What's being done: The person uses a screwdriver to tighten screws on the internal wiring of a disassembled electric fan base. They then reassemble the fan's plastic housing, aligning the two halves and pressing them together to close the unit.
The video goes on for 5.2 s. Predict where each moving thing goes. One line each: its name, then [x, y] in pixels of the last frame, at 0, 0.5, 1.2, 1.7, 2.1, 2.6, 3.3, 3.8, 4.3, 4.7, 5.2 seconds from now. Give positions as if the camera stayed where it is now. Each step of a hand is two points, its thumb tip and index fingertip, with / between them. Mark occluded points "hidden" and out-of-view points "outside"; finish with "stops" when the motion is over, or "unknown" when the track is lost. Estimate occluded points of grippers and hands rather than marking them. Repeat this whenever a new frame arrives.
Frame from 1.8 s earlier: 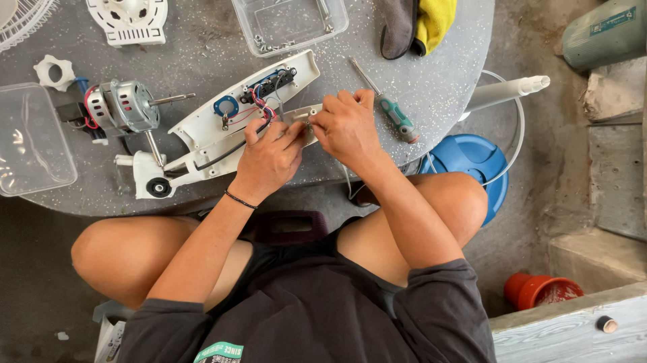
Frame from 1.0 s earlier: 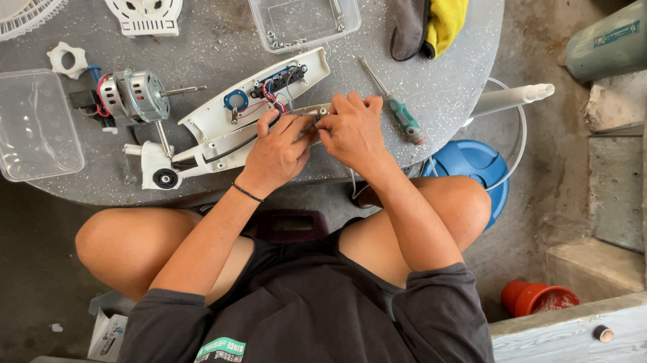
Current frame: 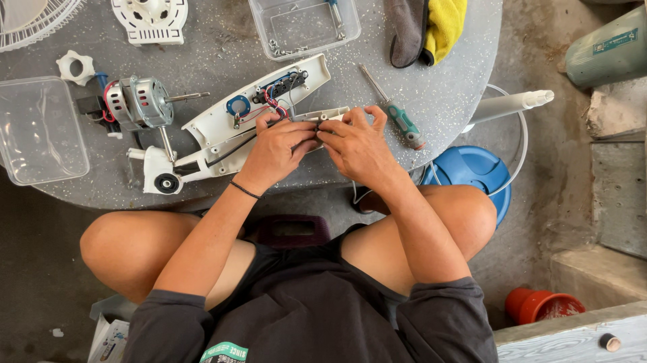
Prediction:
green-handled screwdriver: [392, 108] [392, 108] [392, 108] [392, 108] [392, 108] [392, 108] [399, 110] [402, 111] [291, 82] [258, 78] [258, 75]
white fan housing half with black cable: [251, 147] [253, 148] [260, 147] [263, 147] [265, 146] [263, 147] [270, 150] stops
left hand: [313, 143]/[313, 136] [311, 138]/[313, 136] [315, 139]/[316, 116] [318, 137]/[316, 117] [321, 135]/[314, 116] [318, 136]/[310, 115] [326, 142]/[320, 127] [325, 133]/[318, 118] [325, 136]/[316, 119] [319, 133]/[320, 114] [317, 133]/[322, 116]
right hand: [328, 145]/[320, 136] [340, 148]/[321, 138] [343, 157]/[323, 143] [350, 127]/[343, 117] [344, 134]/[339, 119] [353, 115]/[349, 106] outside [410, 128]/[425, 119] [307, 105]/[311, 83] [270, 92]/[274, 74] [267, 87]/[270, 70]

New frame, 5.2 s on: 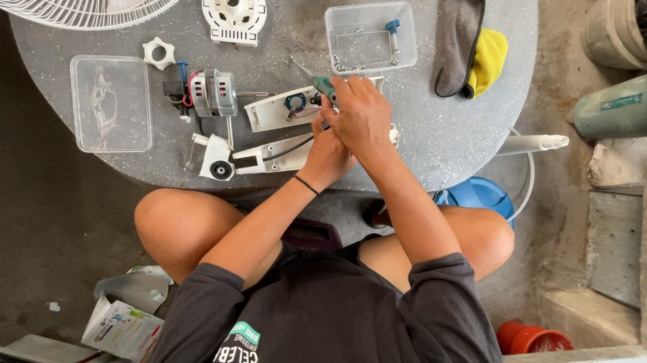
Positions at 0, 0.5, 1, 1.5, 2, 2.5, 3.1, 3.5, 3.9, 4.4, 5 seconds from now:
green-handled screwdriver: [320, 84] [429, 136] [420, 164] [413, 158] [413, 156] [421, 161] [422, 168] [420, 174] [419, 177] [432, 189] [427, 189]
white fan housing half with black cable: [312, 152] [310, 149] [313, 146] [309, 148] [309, 147] [311, 146] [316, 144] [321, 142] stops
small blue cord clamp: hidden [363, 139] [365, 138] [364, 138] [364, 138] [366, 139] [374, 139] [379, 138] stops
left hand: [354, 144]/[361, 129] [361, 144]/[357, 129] [363, 143]/[358, 132] [362, 141]/[356, 129] [361, 141]/[357, 128] [362, 142]/[359, 131] [368, 144]/[366, 131] [370, 149]/[369, 137] [364, 148]/[369, 144] [362, 160]/[366, 153] [364, 166]/[369, 161]
right hand: [324, 95]/[333, 80] [443, 153]/[452, 137] [430, 176]/[437, 163] [421, 168]/[430, 156] [422, 167]/[429, 155] [431, 174]/[437, 161] [435, 183]/[439, 173] [432, 189]/[436, 178] [432, 194]/[434, 180] [447, 203]/[451, 191] [438, 205]/[443, 190]

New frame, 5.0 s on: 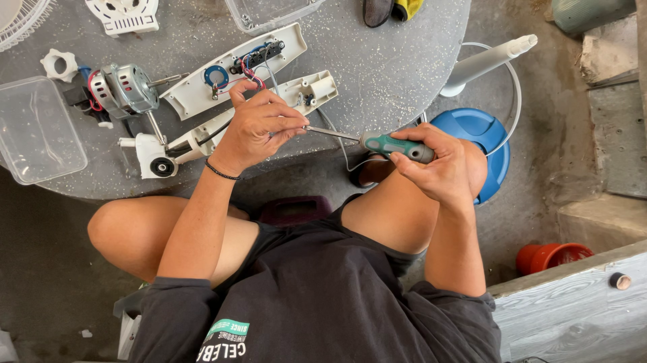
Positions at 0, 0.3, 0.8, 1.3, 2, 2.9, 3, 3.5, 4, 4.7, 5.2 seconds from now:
green-handled screwdriver: [371, 142] [372, 137] [396, 113] [396, 117] [397, 116] [399, 117] [400, 117] [400, 116] [398, 118] [395, 119] [381, 124]
white fan housing half with black cable: [252, 120] [252, 120] [251, 119] [256, 117] [263, 113] [269, 112] [269, 112] [265, 112] [263, 115] [252, 123] [254, 125]
small blue cord clamp: [307, 100] [307, 100] hidden hidden hidden [276, 82] [286, 82] hidden hidden [308, 107] [308, 113]
left hand: [305, 134]/[307, 128] [307, 130]/[307, 121] [303, 112]/[305, 98] [307, 110]/[311, 99] [311, 98]/[310, 93] [262, 80]/[259, 84] [276, 85]/[273, 84] [310, 101]/[311, 95] [312, 96]/[309, 92] [309, 114]/[305, 94] [310, 122]/[310, 103]
right hand: [393, 156]/[395, 138] [395, 154]/[406, 138] [415, 136]/[433, 125] [412, 139]/[427, 127] [412, 136]/[427, 126] [417, 137]/[431, 126] [418, 137]/[430, 125] [417, 138]/[431, 127] [413, 138]/[427, 129] [410, 140]/[425, 130] [398, 142]/[411, 132]

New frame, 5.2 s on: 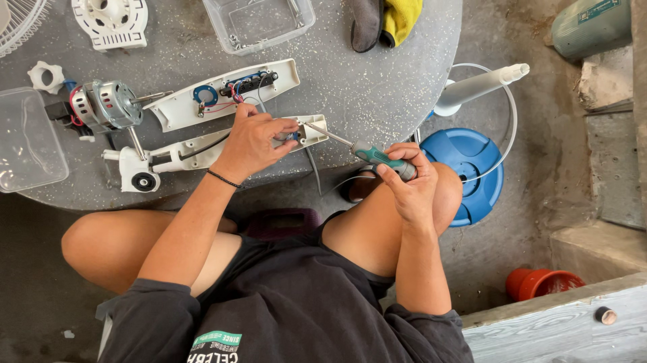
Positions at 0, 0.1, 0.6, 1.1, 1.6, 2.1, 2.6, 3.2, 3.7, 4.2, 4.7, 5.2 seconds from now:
green-handled screwdriver: [363, 150] [363, 151] [362, 152] [341, 149] [322, 148] [301, 145] [302, 143] [300, 141] [296, 141] [304, 137] [299, 127] [324, 124]
right hand: [379, 168]/[392, 159] [380, 169]/[392, 159] [379, 170]/[390, 160] [357, 161]/[364, 150] [334, 157]/[335, 143] [301, 154]/[299, 141] [308, 152]/[306, 137] [304, 150]/[303, 135] [301, 150]/[301, 133] [310, 146]/[311, 129] [299, 134]/[301, 116] [333, 130]/[341, 111]

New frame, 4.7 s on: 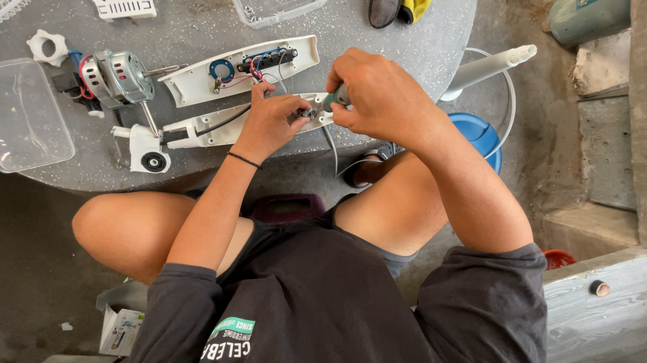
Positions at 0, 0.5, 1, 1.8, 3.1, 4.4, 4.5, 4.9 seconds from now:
green-handled screwdriver: [333, 101] [361, 98] [402, 126] [382, 142] [375, 153] [394, 148] [382, 143] [390, 105]
white fan housing half with black cable: [253, 122] [254, 121] [256, 123] [265, 119] [265, 119] [255, 123] [250, 127] [248, 130]
left hand: [308, 119]/[305, 110] [312, 124]/[310, 109] [313, 117]/[316, 112] [294, 114]/[296, 100] [304, 106]/[308, 102] [307, 121]/[308, 105] [305, 123]/[305, 108] [303, 128]/[303, 115]
right hand: [333, 108]/[335, 90] [370, 103]/[379, 84] [427, 134]/[438, 121] [397, 161]/[416, 150] [384, 172]/[404, 171] [403, 165]/[420, 158] [392, 161]/[409, 154] [400, 125]/[412, 119]

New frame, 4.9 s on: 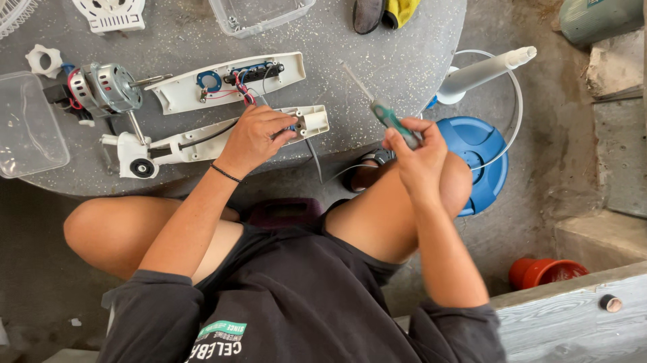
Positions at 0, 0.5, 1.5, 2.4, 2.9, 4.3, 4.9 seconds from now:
green-handled screwdriver: [381, 111] [379, 87] [383, 80] [383, 80] [383, 80] [387, 81] [351, 142]
left hand: [293, 135]/[293, 122] [294, 135]/[299, 121] [292, 141]/[293, 134] [288, 140]/[291, 138] [293, 139]/[285, 138] [298, 135]/[296, 125] [298, 134]/[296, 123]
right hand: [392, 131]/[404, 125] [384, 102]/[398, 93] [312, 144]/[302, 128] [310, 139]/[302, 126] [310, 137]/[301, 125] [402, 100]/[408, 80] [374, 159]/[373, 136]

